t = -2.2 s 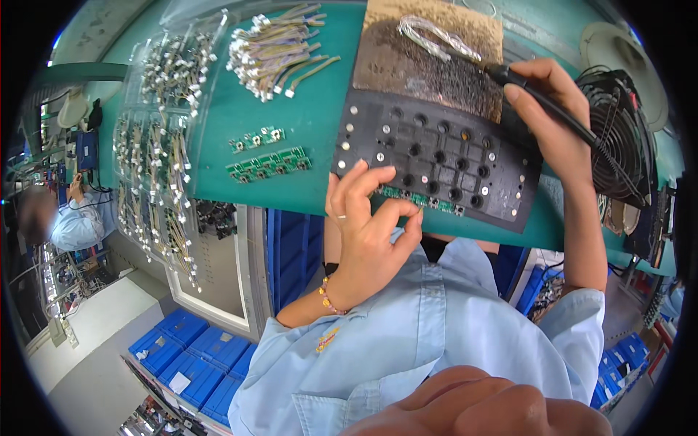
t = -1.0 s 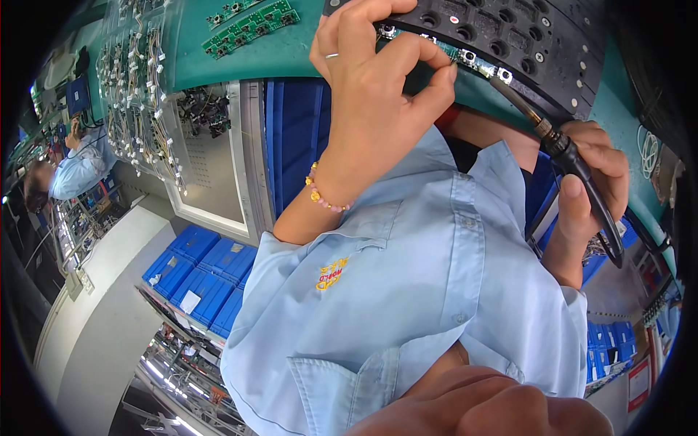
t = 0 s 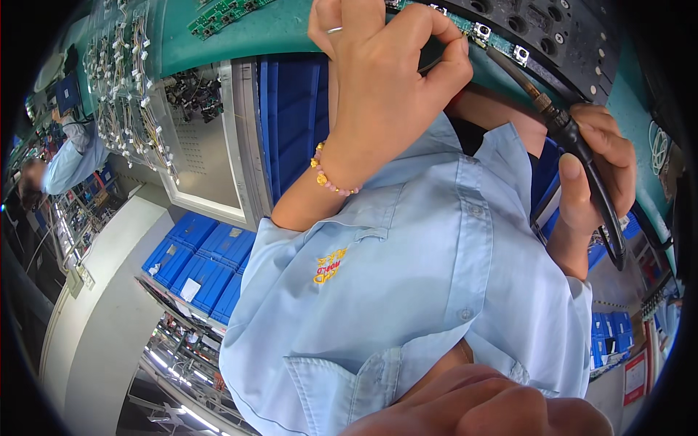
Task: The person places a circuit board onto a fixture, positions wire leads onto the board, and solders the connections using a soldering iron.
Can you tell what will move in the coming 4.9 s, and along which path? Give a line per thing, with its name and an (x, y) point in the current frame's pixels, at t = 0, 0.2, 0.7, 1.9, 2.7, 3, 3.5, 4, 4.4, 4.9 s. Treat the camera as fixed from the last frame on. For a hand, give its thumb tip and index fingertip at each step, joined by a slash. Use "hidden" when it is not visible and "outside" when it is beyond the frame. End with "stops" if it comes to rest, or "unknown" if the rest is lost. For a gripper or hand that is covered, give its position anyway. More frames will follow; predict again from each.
black soldering iron: (566, 129) (564, 128) (573, 135) (591, 135) (627, 83) (625, 81) (650, 112) (638, 85) (635, 80) hidden
wire lead with white connector: hidden hidden hidden hidden hidden hidden (564, 60) (574, 112) hidden hidden
left hand: (443, 45)/(438, 42) (444, 45)/(439, 41) (446, 43)/(444, 39) (450, 43)/(448, 39) outside outside (556, 65)/(539, 18) (560, 119)/(560, 85) (574, 122)/(560, 104) (589, 122)/(570, 105)
right hand: (563, 156)/(584, 131) (562, 151)/(584, 128) (575, 163)/(594, 132) (598, 170)/(611, 133) (630, 102)/(637, 92) (627, 98)/(633, 89) unknown

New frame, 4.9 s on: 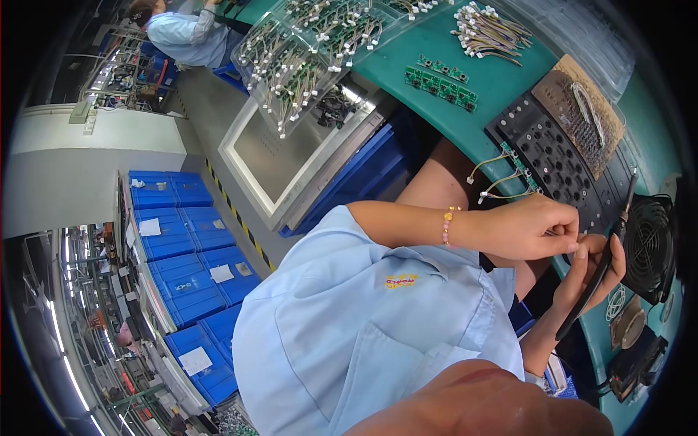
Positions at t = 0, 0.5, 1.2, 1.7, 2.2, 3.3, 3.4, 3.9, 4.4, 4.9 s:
black soldering iron: (616, 234) (627, 246) (616, 252) (616, 251) (616, 247) (605, 240) (602, 239) (590, 233) (593, 273) (563, 272)
wire lead with white connector: hidden hidden hidden hidden hidden (551, 259) (553, 252) (555, 236) (534, 219) (514, 204)
left hand: (571, 248)/(564, 241) (563, 198)/(559, 191) (559, 108)/(547, 103) (553, 103)/(541, 97) (556, 110)/(539, 101) (554, 255)/(555, 248) (557, 249)/(554, 244) (563, 227)/(563, 223) (522, 190)/(519, 181) (523, 198)/(522, 194)
right hand: (582, 248)/(614, 235) (594, 258)/(625, 247) (588, 264)/(614, 253) (588, 262)/(614, 251) (590, 257)/(613, 245) (575, 250)/(610, 232) (572, 249)/(607, 232) (557, 244)/(590, 227) (590, 296)/(605, 264) (558, 284)/(578, 273)

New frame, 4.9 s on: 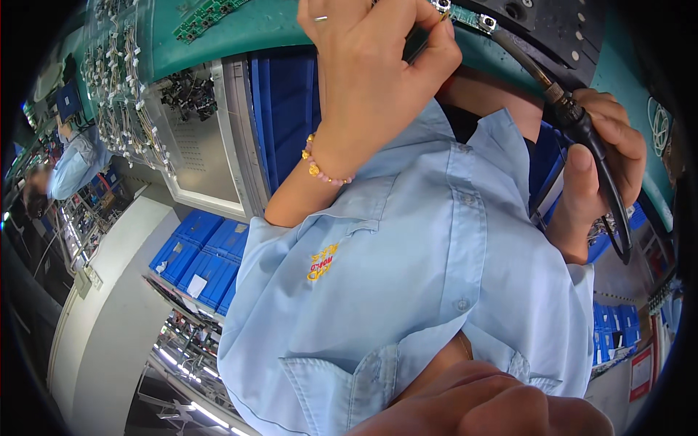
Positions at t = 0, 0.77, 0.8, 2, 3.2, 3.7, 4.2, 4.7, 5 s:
black soldering iron: (574, 120) (553, 110) (554, 111) (561, 112) (567, 116) (559, 112) (576, 116) (579, 121) (569, 118)
left hand: (430, 27)/(421, 24) (425, 25)/(419, 24) (425, 25)/(419, 24) (426, 26)/(421, 25) (435, 30)/(427, 29) (435, 30)/(429, 35) (443, 32)/(439, 31) (441, 26)/(434, 20) (439, 29)/(433, 25)
right hand: (573, 147)/(600, 116) (550, 128)/(580, 105) (550, 127)/(580, 105) (558, 138)/(589, 110) (564, 141)/(595, 113) (555, 135)/(585, 107) (573, 141)/(600, 115) (577, 143)/(603, 116) (569, 141)/(595, 114)

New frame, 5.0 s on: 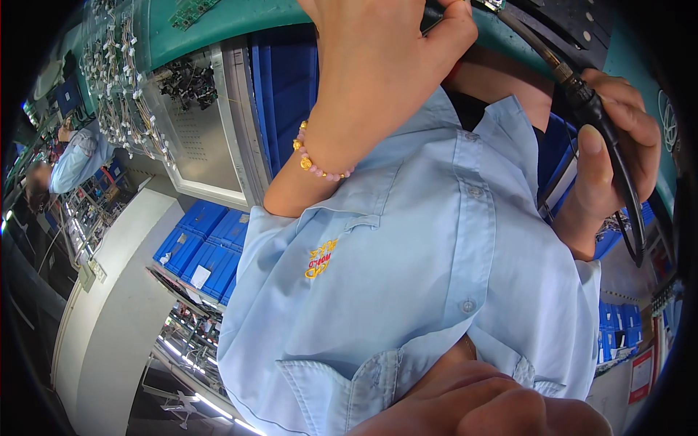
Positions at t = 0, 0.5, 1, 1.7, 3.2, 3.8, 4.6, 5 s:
black soldering iron: (582, 101) (574, 90) (591, 100) (578, 96) (608, 109) hidden hidden hidden
left hand: (442, 6)/(436, 2) (443, 5)/(439, 1) (439, 2)/outside (440, 3)/outside (439, 2)/outside (460, 22)/(452, 22) (462, 30)/(458, 29) (455, 22)/(450, 18)
right hand: (583, 126)/(609, 98) (584, 113)/(602, 90) (589, 122)/(614, 95) (578, 119)/(602, 96) (606, 129)/(628, 105) unknown

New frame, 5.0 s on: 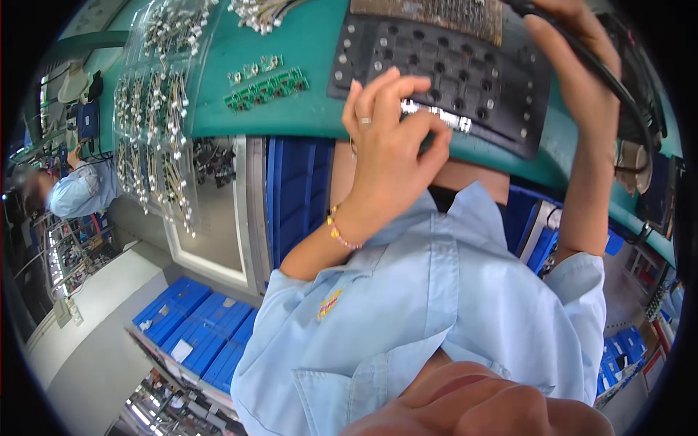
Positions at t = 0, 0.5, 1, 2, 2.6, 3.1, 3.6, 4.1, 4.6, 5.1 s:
black soldering iron: (541, 15) (553, 170) (526, 184) (524, 180) (517, 177) (529, 184) (525, 183) (518, 177) (531, 180) (562, 105)
wire lead with white connector: hidden (413, 140) (422, 141) (427, 143) (429, 144) (428, 147) (429, 144) (429, 145) (429, 143) (437, 149)
left hand: (438, 138)/(435, 137) (429, 129)/(424, 123) (431, 131)/(428, 128) (432, 132)/(433, 128) (434, 133)/(434, 128) (431, 136)/(433, 128) (438, 133)/(438, 129) (444, 136)/(442, 132) (436, 134)/(437, 131) (408, 180)/(400, 164)
right hand: (534, 26)/(542, 11) (551, 190)/(564, 162) (528, 202)/(542, 175) (526, 199)/(540, 176) (518, 195)/(535, 171) (532, 202)/(544, 176) (528, 203)/(541, 178) (519, 196)/(535, 171) (537, 202)/(548, 175) (531, 131)/(554, 90)

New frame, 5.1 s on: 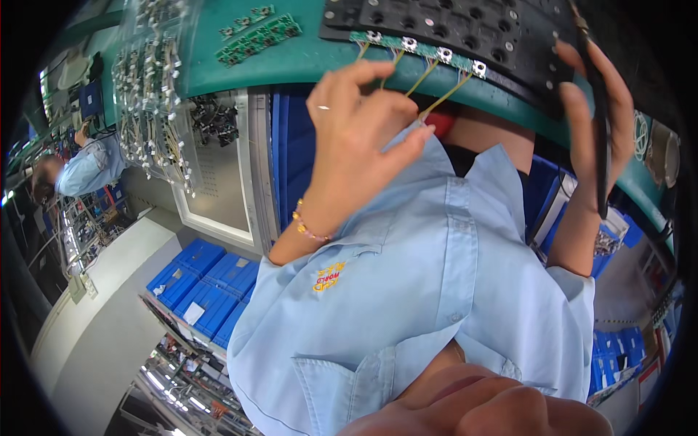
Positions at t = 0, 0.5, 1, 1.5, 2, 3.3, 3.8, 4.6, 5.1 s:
black soldering iron: (590, 60) (559, 32) (573, 67) (570, 51) (569, 52) (568, 49) (570, 61) (562, 14) (560, 9)
green circuit board strip: (421, 50) (415, 56) (169, 105) (119, 32) hidden hidden hidden hidden hidden
wire lead with white connector: (445, 97) (422, 96) hidden hidden hidden hidden hidden hidden hidden
green circuit board strip: (261, 44) (261, 44) (261, 44) (261, 44) (261, 44) (261, 44) (268, 43) (409, 62) (416, 53)
left hand: (412, 131)/(401, 112) (388, 104)/(383, 98) (144, 113)/(144, 107) (101, 29)/(102, 32) (127, 8)/(126, 9) (161, 5)/outside (269, 56)/(262, 43) (410, 73)/(420, 64) (416, 74)/(416, 39)
right hand: (555, 85)/(580, 42) (518, 75)/(547, 3) (544, 78)/(571, 30) (539, 95)/(572, 49) (539, 99)/(576, 50) (538, 88)/(572, 42) (542, 96)/(575, 54) (523, 77)/(556, 1) (524, 81)/(556, 1)

